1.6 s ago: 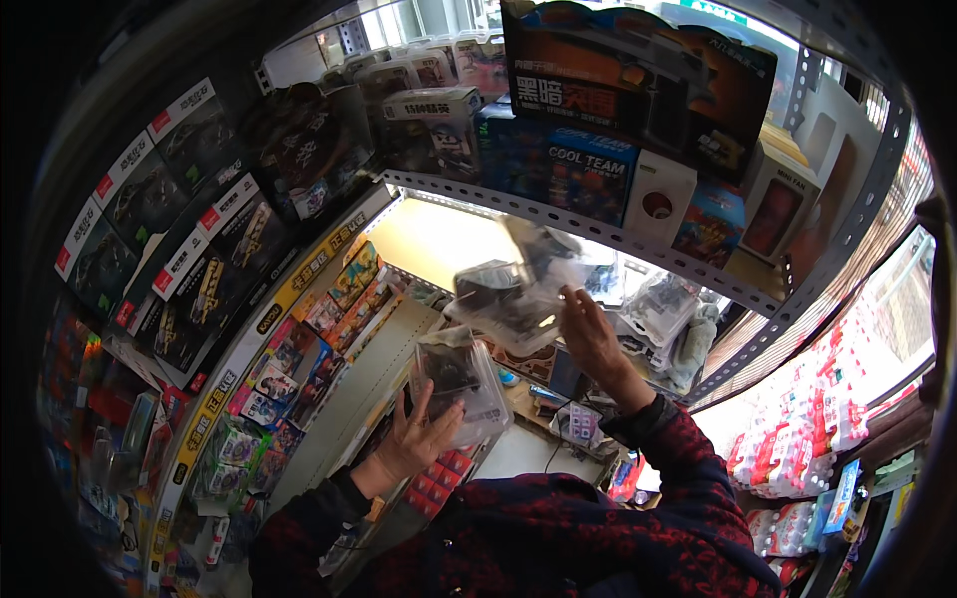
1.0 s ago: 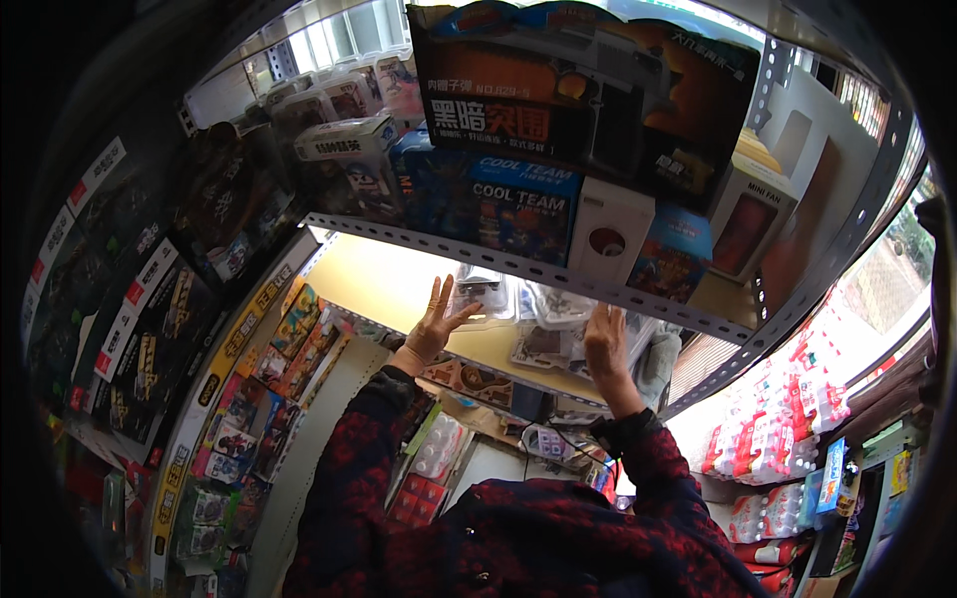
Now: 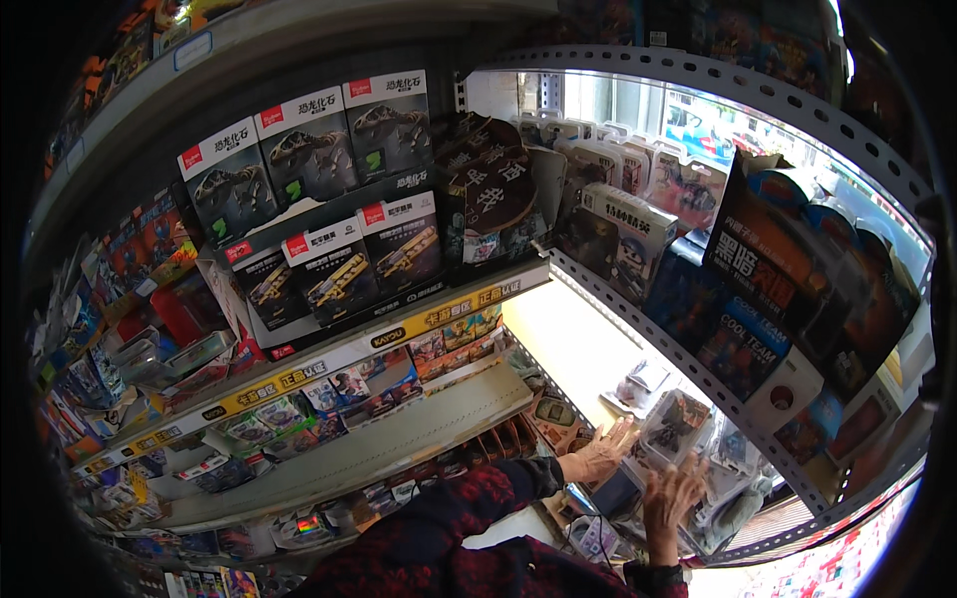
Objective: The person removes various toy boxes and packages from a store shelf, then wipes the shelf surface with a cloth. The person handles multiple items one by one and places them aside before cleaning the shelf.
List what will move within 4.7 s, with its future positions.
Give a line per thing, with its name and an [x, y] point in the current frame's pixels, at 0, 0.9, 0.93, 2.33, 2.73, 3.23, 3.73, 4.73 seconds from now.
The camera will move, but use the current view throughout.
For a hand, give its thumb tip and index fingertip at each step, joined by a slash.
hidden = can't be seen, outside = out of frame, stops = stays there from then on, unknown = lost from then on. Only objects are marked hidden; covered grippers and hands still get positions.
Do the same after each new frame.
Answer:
Sluban dinosaur fossil display box: [307, 157] [307, 157] [307, 157] [307, 157] [307, 157] [307, 157] [327, 148] [326, 138]
left hand: [612, 456]/[634, 432] [558, 471]/[574, 448] [552, 474]/[566, 449] [297, 454]/[277, 429] [196, 360]/[172, 333] [200, 360]/[187, 339] [246, 408]/[232, 387] [258, 232]/[322, 191]
right hand: [653, 476]/[671, 471] [597, 459]/[602, 441] [589, 456]/[594, 438] [237, 353]/[203, 325] [223, 295]/[215, 283] [250, 252]/[235, 233] [367, 212]/[358, 191] [390, 208]/[370, 196]

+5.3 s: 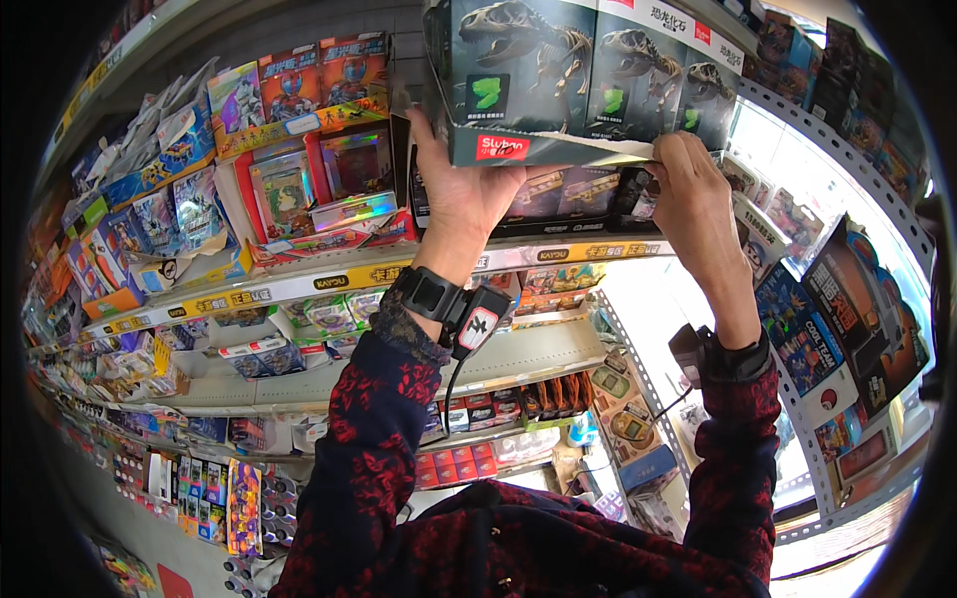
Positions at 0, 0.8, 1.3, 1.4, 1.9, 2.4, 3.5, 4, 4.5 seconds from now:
Sluban dinosaur fossil display box: [586, 82] [634, 313] [600, 379] [599, 378] [632, 349] [644, 335] [650, 308] [627, 310] [629, 273]
left hand: [403, 108]/[490, 77] [455, 375]/[493, 365] [495, 401]/[510, 390] [507, 396]/[519, 386] [549, 363]/[571, 356] [572, 346]/[591, 342] [597, 346]/[605, 351] [520, 396]/[526, 397] [547, 345]/[562, 333]
right hand: [661, 170]/[660, 159] [678, 466]/[691, 442] [620, 477]/[623, 468] [619, 468]/[622, 459] [643, 421]/[645, 411] [634, 406]/[638, 392] [643, 345]/[642, 343] [636, 321]/[631, 317] [628, 289]/[627, 280]

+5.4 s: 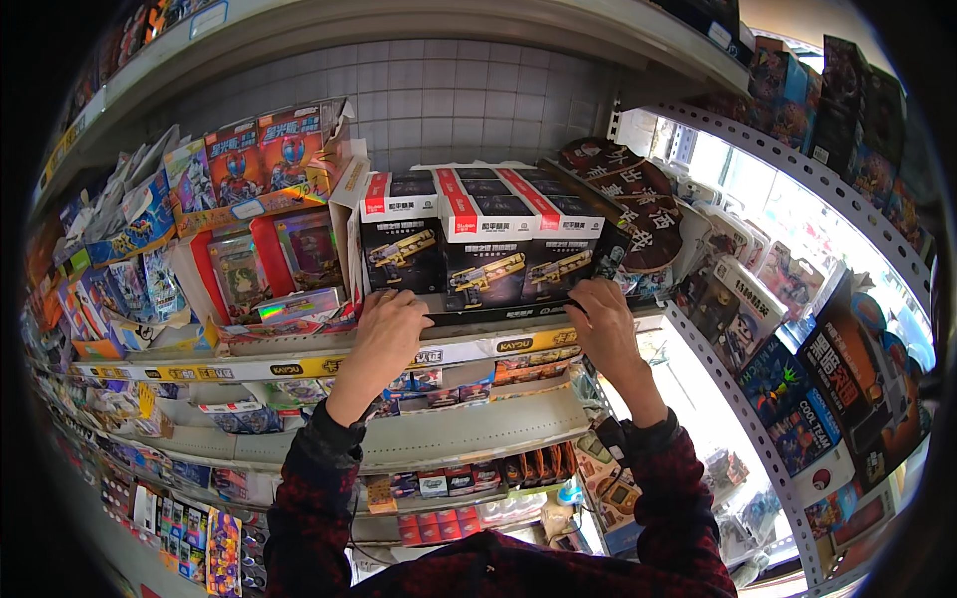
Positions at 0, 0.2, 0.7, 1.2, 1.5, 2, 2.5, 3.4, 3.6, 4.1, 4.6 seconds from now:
Sluban black and gold toy gun display box: [478, 247] [483, 244] [495, 245] [508, 303] [509, 304] [511, 311] [499, 391] [626, 455] [641, 434] [654, 390] [654, 387]
left hand: [424, 323]/[420, 318] [427, 307]/[424, 306] [446, 319]/[440, 318] [418, 412]/[384, 382] [349, 358]/[390, 347] [374, 391]/[405, 363] [356, 502]/[333, 448] [531, 493]/[539, 462] [559, 453]/[566, 424] [597, 399]/[599, 373] [621, 396]/[611, 371]
right hand: [570, 311]/[573, 295] [565, 314]/[570, 291] [596, 309]/[607, 287] [604, 368]/[628, 356] [645, 371]/[655, 323] [636, 367]/[626, 321] [627, 462]/[627, 420] [679, 500]/[679, 476] [692, 478]/[695, 455] [712, 432]/[715, 415] [730, 411]/[728, 408]

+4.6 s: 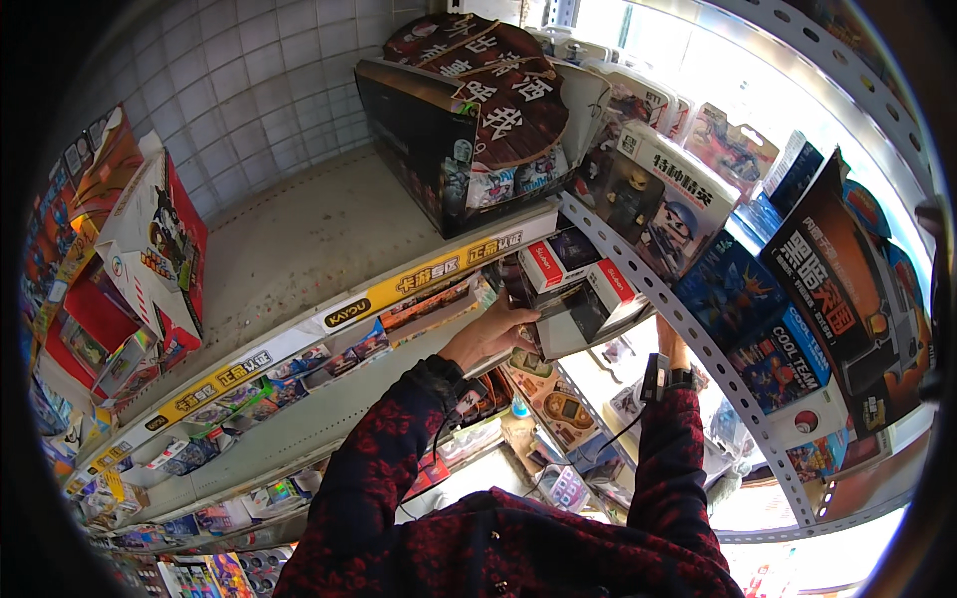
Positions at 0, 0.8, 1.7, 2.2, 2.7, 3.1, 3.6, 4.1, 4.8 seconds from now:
clear plastic toy package: [613, 351] [613, 351] [629, 358] [621, 352] [626, 344] [631, 341] [639, 334] [648, 334] [675, 360]
left hand: [535, 315]/[520, 282] [552, 332]/[538, 301] [537, 318]/[540, 325] [549, 306]/[554, 310] [548, 304]/[553, 305] [549, 300]/[557, 301] [550, 297]/[556, 293] [554, 295]/[560, 293] [548, 307]/[555, 307]
right hand: [674, 303]/[671, 299] [675, 307]/[673, 304] [656, 319]/[657, 317] [618, 343]/[618, 333] [592, 372]/[595, 370] [594, 359]/[599, 349] [606, 349]/[615, 343] [614, 349]/[625, 341] [644, 357]/[651, 352]

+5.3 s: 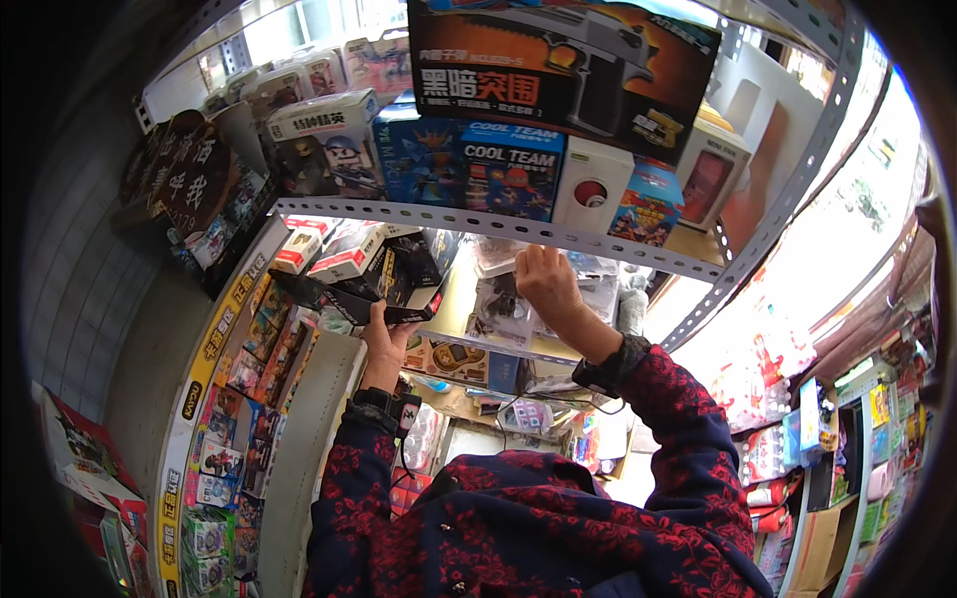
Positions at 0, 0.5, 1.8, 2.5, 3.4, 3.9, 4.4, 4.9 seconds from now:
clear plastic toy package: [505, 256] [549, 254] hidden hidden hidden hidden hidden hidden
Sluban black and gold toy gun display box: [377, 274] [400, 278] hidden hidden hidden [381, 307] stops
orange holographic hero toy display box: hidden hidden hidden hidden hidden [89, 412] [260, 430] [328, 437]
left hand: [380, 301]/[388, 298] [405, 314]/[390, 307] [293, 492]/[271, 477] outside/[156, 593] unknown
right hand: [532, 268]/[532, 261] [582, 266]/[583, 259] [130, 487]/[102, 448] unknown

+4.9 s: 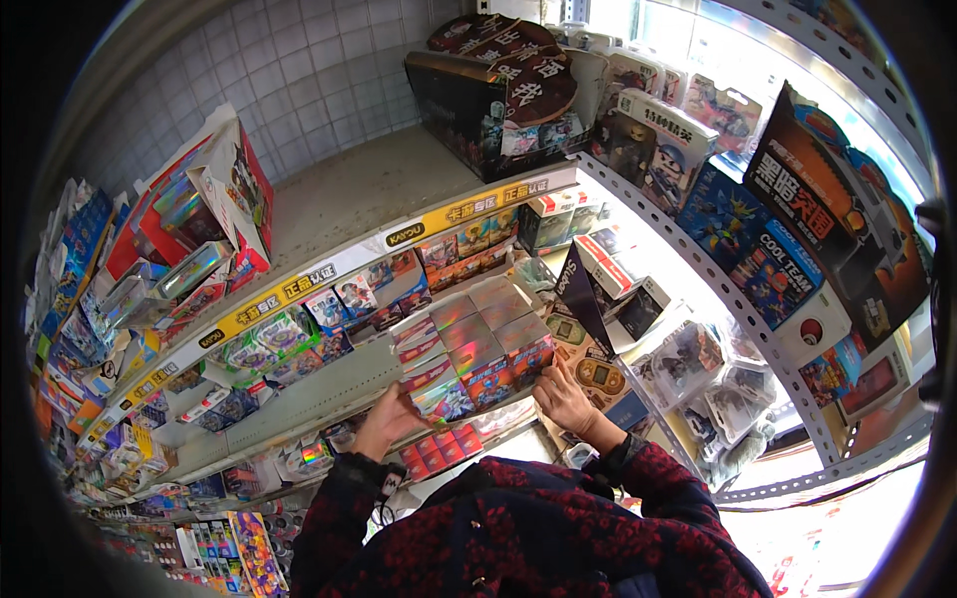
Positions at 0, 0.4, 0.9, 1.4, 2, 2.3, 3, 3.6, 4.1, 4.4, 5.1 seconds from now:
orange holographic hero toy display box: [471, 351] [489, 320] [494, 300] [473, 309] stops
red display box of holographic card packs: [191, 232] [191, 232] [191, 232] [191, 232] [191, 232] [192, 241] [210, 222] [228, 208] [231, 208] [233, 206] [230, 192]
left hand: [399, 375]/[427, 374] [429, 347]/[447, 347] [455, 325]/[457, 321] [439, 362]/[442, 360] [253, 390]/[248, 374] [203, 382]/[183, 370] [192, 319]/[148, 320] [144, 287]/[168, 273] [154, 254]/[176, 241] [148, 244]/[179, 231] [149, 252]/[170, 235]
right hand: [540, 396]/[541, 392] [543, 361]/[544, 357] [543, 340]/[541, 336] [519, 350]/[512, 335] [224, 229]/[251, 189] [230, 206]/[247, 199] [285, 183]/[288, 190] [318, 153]/[309, 158] [276, 150]/[276, 182] [278, 153]/[273, 179] [295, 112]/[283, 148]

